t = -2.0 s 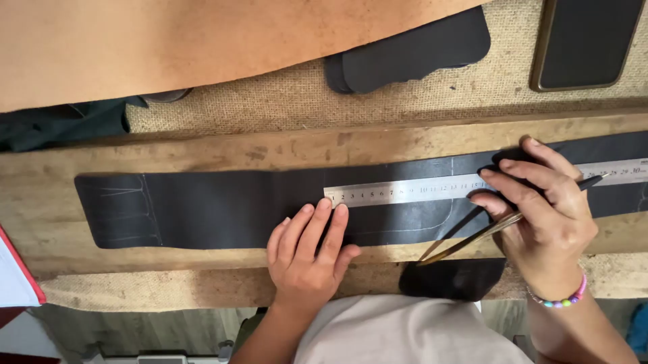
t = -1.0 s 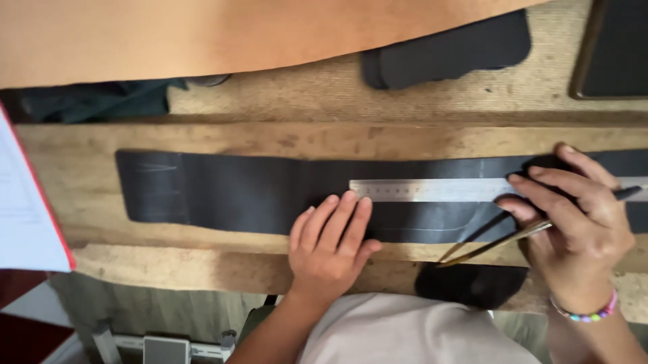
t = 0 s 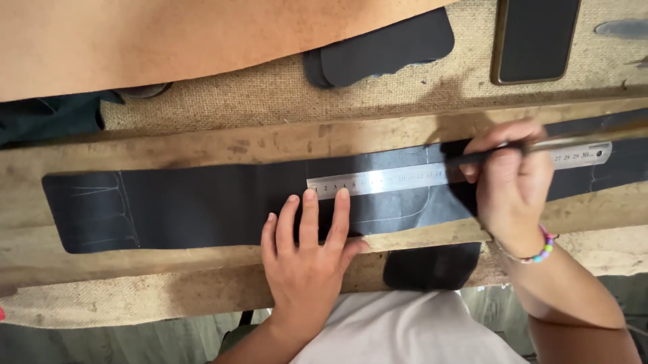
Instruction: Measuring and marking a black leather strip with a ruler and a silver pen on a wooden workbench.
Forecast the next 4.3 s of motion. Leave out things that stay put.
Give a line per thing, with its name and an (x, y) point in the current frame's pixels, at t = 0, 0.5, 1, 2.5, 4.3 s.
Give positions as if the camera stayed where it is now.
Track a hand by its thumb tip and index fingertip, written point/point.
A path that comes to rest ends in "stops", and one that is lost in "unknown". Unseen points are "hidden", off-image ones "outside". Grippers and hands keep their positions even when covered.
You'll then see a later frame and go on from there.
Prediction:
short steel ruler: (458, 172) (451, 168) (467, 161) (458, 161) outside
long black and gold pen: (547, 144) (518, 173) (494, 181) (515, 152) (590, 267)
long black leather strip: (369, 198) (369, 198) (369, 198) (369, 198) (294, 179)
left hand: (372, 245)/(344, 195) (392, 247)/(366, 188) (387, 247)/(364, 189) (383, 242)/(364, 192) unknown
right hand: (505, 145)/(489, 147) (443, 174)/(440, 165) (414, 175)/(419, 170) (416, 169)/(421, 169) (613, 234)/(598, 227)

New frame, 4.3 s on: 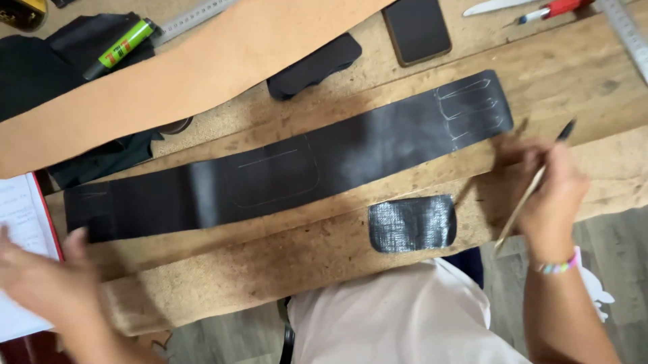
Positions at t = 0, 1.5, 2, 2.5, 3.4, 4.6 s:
short steel ruler: (628, 35) (470, 126) (451, 121) (430, 114) (443, 135) (431, 132)
long black and gold pen: (534, 185) (555, 119) (534, 113) (513, 106) (545, 160) hidden
long black leather strip: (275, 175) (267, 185) stops
right hand: (534, 149)/(522, 149) (534, 127)/(530, 107) unknown

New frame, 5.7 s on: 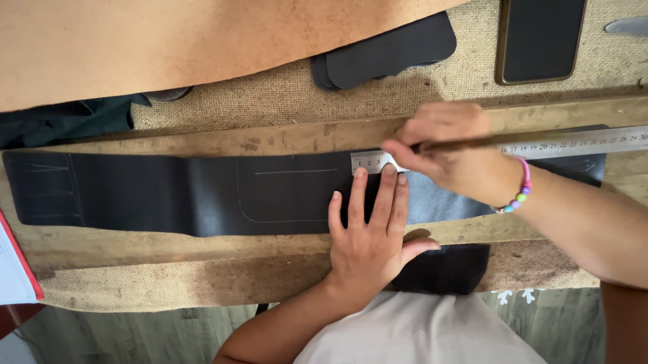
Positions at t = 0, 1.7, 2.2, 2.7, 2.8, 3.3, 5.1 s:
short steel ruler: (506, 149) outside outside outside outside outside outside
long black and gold pen: (516, 138) outside (516, 265) (538, 196) (546, 195) (551, 194) outside
small glossy black pocket template: (443, 269) (466, 282) (445, 217) (448, 170) (455, 170) (445, 179) (439, 176)
left hand: (446, 244)/(403, 183) (456, 283)/(486, 280) (430, 229)/(466, 196) (463, 258)/(458, 186) (466, 258)/(460, 183) (468, 262)/(458, 181) (465, 256)/(457, 179)
right hand: (383, 148)/(404, 152) outside (470, 251)/(511, 245) (501, 182)/(551, 182) (504, 184)/(558, 182) (505, 184)/(560, 184) outside

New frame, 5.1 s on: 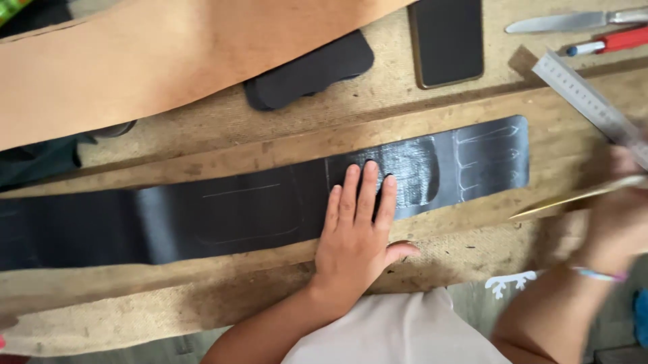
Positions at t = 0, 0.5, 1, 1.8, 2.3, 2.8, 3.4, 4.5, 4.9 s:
short steel ruler: (602, 116) (584, 125) (568, 133) (569, 124) (510, 124) (455, 123) (441, 126) (450, 122) (446, 123)
long black and gold pen: (597, 192) (620, 167) (642, 142) (639, 123) (574, 132) (514, 140) (499, 128) (507, 127) (506, 123)
left hand: (417, 252)/(392, 178) (421, 251)/(410, 182) (420, 250)/(410, 185) (421, 250)/(410, 182) stops

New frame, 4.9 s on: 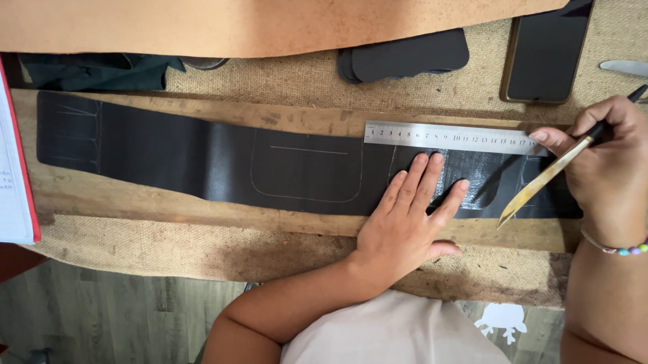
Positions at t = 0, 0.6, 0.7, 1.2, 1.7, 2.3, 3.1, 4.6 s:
short steel ruler: (506, 142) (507, 140) (506, 140) (506, 140) (506, 139) (506, 140) (506, 140) (615, 154)
long black and gold pen: (573, 153) (571, 151) (570, 152) (569, 151) (569, 152) (570, 151) (568, 153) outside
small glossy black pocket template: (446, 177) (448, 177) (447, 176) (447, 176) (447, 176) (446, 176) (446, 177) (431, 175)
right hand: (531, 128)/(582, 138) (530, 127)/(580, 136) (529, 127)/(579, 135) (529, 125)/(580, 135) (529, 124)/(579, 134) (530, 124)/(580, 135) (527, 124)/(579, 134) outside

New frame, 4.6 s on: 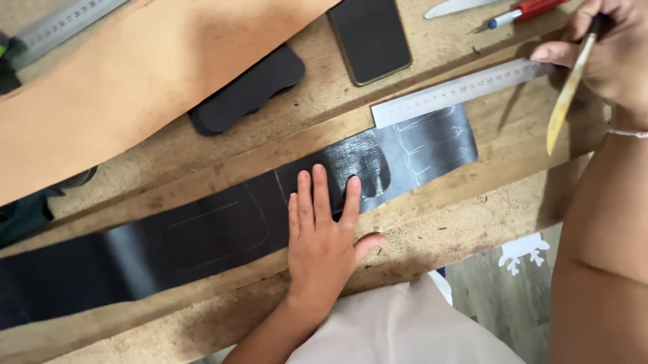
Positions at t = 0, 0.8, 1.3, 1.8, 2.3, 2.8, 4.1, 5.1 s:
short steel ruler: (496, 78) (495, 76) (491, 76) (446, 75) (382, 118) (383, 117) (382, 118) (380, 109)
long black and gold pen: (579, 69) (571, 59) (575, 59) (516, 132) (437, 109) (437, 106) (437, 106) (439, 95)
right hand: (534, 50)/(580, 42) (524, 46)/(579, 36) (527, 42)/(576, 27) (510, 88)/(487, 70) (396, 96)/(435, 89) (396, 94)/(435, 88) (395, 94)/(436, 89) (393, 87)/(439, 78)

